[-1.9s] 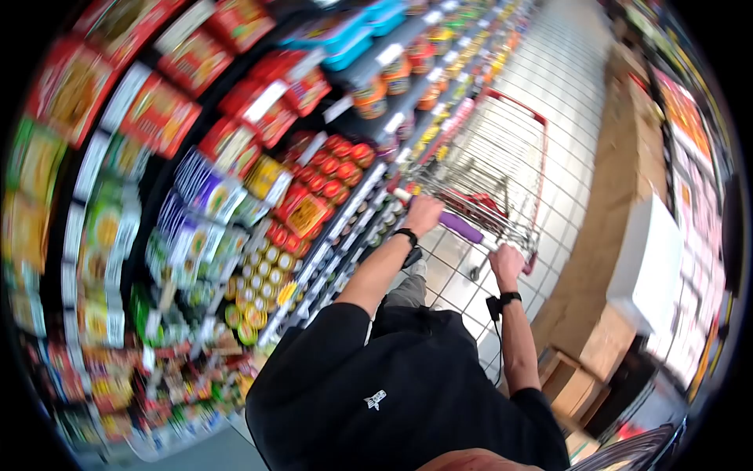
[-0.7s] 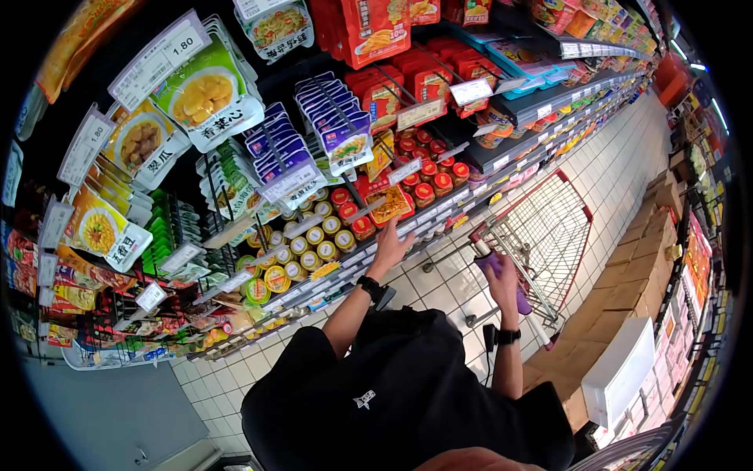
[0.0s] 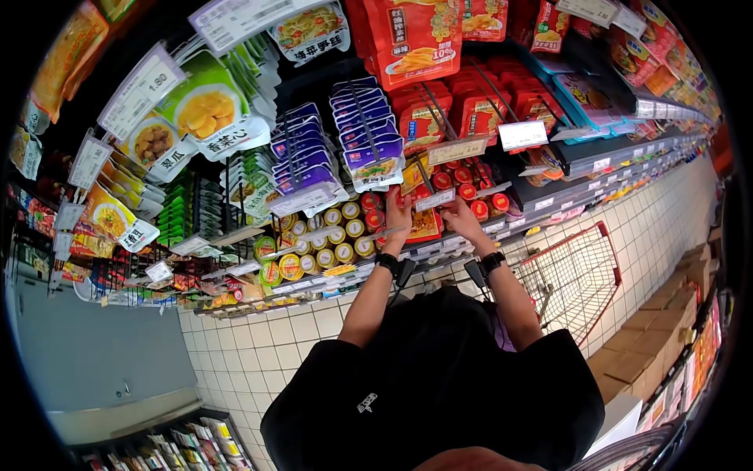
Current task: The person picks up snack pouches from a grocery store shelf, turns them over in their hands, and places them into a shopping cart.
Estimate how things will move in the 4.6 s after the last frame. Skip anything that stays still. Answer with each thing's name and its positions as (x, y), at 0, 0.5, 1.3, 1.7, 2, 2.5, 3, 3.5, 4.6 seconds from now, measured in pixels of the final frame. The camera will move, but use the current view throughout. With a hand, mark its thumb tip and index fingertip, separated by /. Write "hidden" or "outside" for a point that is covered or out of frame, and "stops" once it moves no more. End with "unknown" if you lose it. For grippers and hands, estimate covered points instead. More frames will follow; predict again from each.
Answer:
yellow snack pouch: (415, 175) (419, 180) (434, 204) (437, 204) (444, 217) (470, 227) (485, 237) (477, 263) (506, 301)
left hand: (408, 196)/(396, 187) (410, 188)/(404, 190) (415, 211)/(411, 205) (425, 219)/(423, 222) (431, 231)/(428, 241) (462, 236)/(462, 238) (482, 246)/(480, 244) (457, 261)/(449, 259) (489, 295)/(488, 294)
right hand: (443, 212)/(449, 198) (447, 215)/(447, 206) (452, 198)/(450, 195) (458, 212)/(456, 209) (465, 228)/(464, 225) (480, 236)/(482, 220) (487, 237)/(476, 231) (492, 255)/(478, 252) (517, 297)/(506, 297)

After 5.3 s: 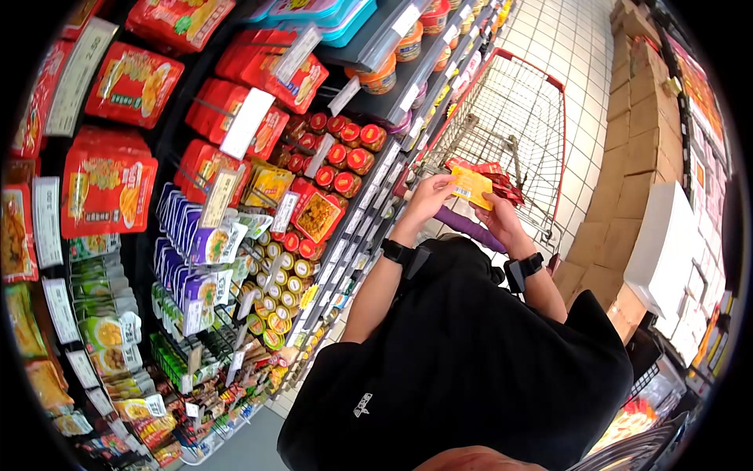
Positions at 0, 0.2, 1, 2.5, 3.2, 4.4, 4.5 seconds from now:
left hand: (455, 185)/(456, 179) (459, 184)/(462, 180) (377, 187)/(385, 182) (275, 208)/(274, 208) stops
right hand: (485, 193)/(477, 191) (489, 196)/(481, 195) (419, 184)/(410, 190) (274, 157)/(273, 152) (272, 152)/(272, 147) stops

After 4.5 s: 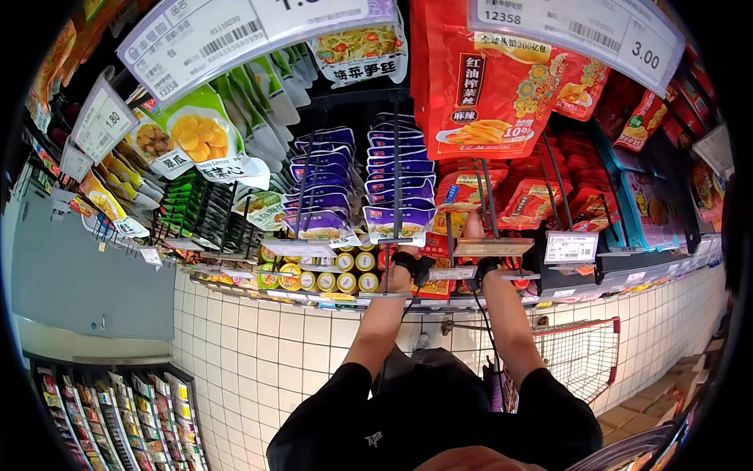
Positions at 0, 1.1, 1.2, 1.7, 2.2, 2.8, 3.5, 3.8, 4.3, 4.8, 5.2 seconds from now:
bunch of yellow snack pouches: (449, 223) (446, 229) (447, 227) (447, 224) (446, 227) (445, 236) (447, 247) (445, 243) stops
left hand: (418, 228)/(417, 223) (425, 231)/(423, 219) (424, 224)/(421, 217) (421, 229)/(419, 225) (420, 233)/(420, 232) (422, 224)/(422, 223) (429, 241)/(424, 226) (429, 253)/(420, 238) (441, 289)/(432, 265) (441, 296)/(430, 273) (423, 294)/(418, 281)
right hand: (485, 211)/(481, 204) (485, 212)/(479, 205) (486, 211)/(480, 204) (487, 205)/(481, 199) (486, 205)/(479, 200) (483, 234)/(473, 228) (481, 242)/(470, 234) (475, 255)/(466, 250) (461, 292)/(472, 274) (463, 295)/(466, 287) (460, 298)/(460, 293)

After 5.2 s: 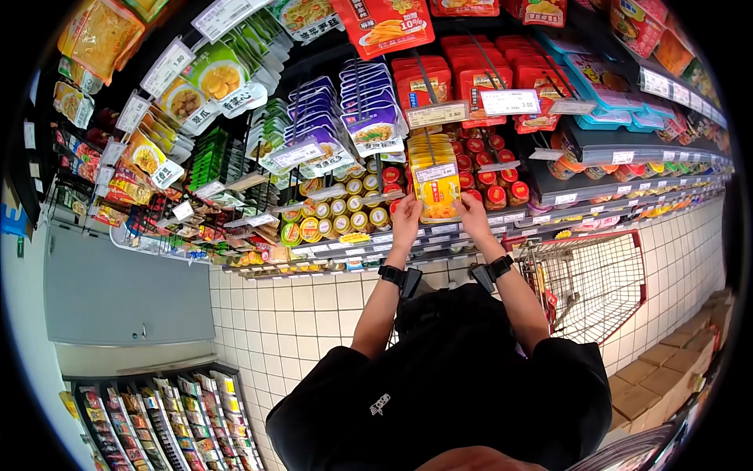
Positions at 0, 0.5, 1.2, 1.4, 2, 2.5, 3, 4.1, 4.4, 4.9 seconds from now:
yellow snack pouch: (438, 194) (442, 217) (436, 276) (433, 297) (423, 326) (464, 305) (540, 291) (546, 276) stops
left hand: (418, 202)/(414, 194) (428, 224)/(427, 225) (433, 301)/(424, 288) (424, 318)/(407, 297) (402, 351)/(401, 339) (446, 322)/(455, 310) (521, 301)/(531, 284) (537, 271)/(537, 272) (481, 221)/(486, 222) (421, 191)/(407, 173)
right hand: (455, 202)/(454, 199) (460, 231)/(463, 218) (462, 281)/(431, 271) (463, 306)/(432, 291) (456, 337)/(426, 321) (486, 311)/(476, 302) (552, 304)/(553, 295) (554, 304)/(556, 300) (535, 256)/(535, 247) (467, 191)/(475, 172)

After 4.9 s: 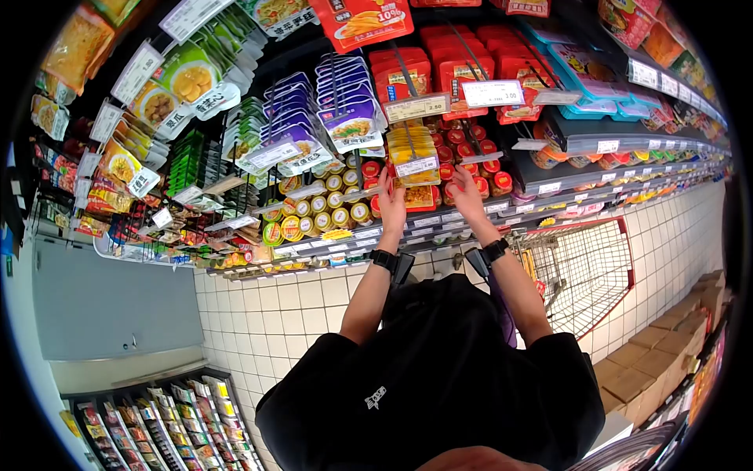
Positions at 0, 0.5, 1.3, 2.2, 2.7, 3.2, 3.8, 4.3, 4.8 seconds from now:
yellow snack pouch: (418, 172) (419, 172) (420, 187) (447, 211) (462, 203) (473, 209) (488, 214) (527, 229) (559, 283)
left hand: (402, 186)/(387, 168) (408, 179)/(392, 163) (404, 187)/(399, 181) (427, 208)/(426, 209) (440, 202)/(440, 202) (473, 216)/(466, 201) (481, 216)/(463, 184) (517, 227)/(510, 197) (544, 275)/(542, 266)
right hand: (449, 183)/(457, 164) (430, 184)/(440, 160) (435, 187)/(442, 176) (463, 210)/(464, 208) (480, 215)/(492, 195) (495, 209)/(469, 200) (517, 215)/(491, 202) (550, 235)/(529, 218) (572, 294)/(565, 280)

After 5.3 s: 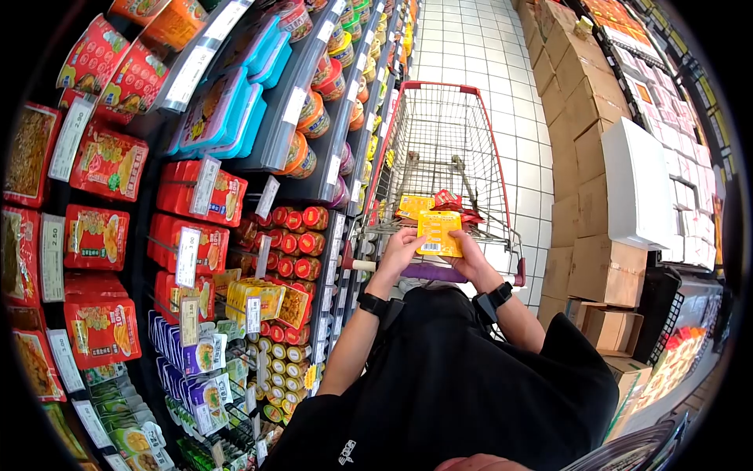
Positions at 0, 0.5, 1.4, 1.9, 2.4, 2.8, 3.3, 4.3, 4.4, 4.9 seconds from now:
yellow snack pouch: (439, 233) (435, 230) (400, 217) stops
yellow snack pouch: hidden hidden hidden (261, 309) (261, 309) (265, 310) (270, 314) (293, 306) (294, 301) (287, 289)
left hand: (424, 237)/(421, 233) (418, 235)/(416, 229) (320, 266)/(326, 259) (276, 335)/(270, 330) (269, 323)/(255, 326) (273, 320)/(258, 323) (271, 327)/(274, 327) (291, 322)/(295, 318) (292, 317)/(296, 315) (298, 302)/(289, 291)
right hand: (453, 231)/(440, 230) (448, 234)/(435, 236) (367, 240)/(360, 247) (287, 292)/(284, 294) (274, 306)/(261, 292) (277, 306)/(267, 290) (276, 300)/(274, 296) (304, 292)/(302, 289) (305, 285)/(303, 281) (298, 282)/(288, 277)

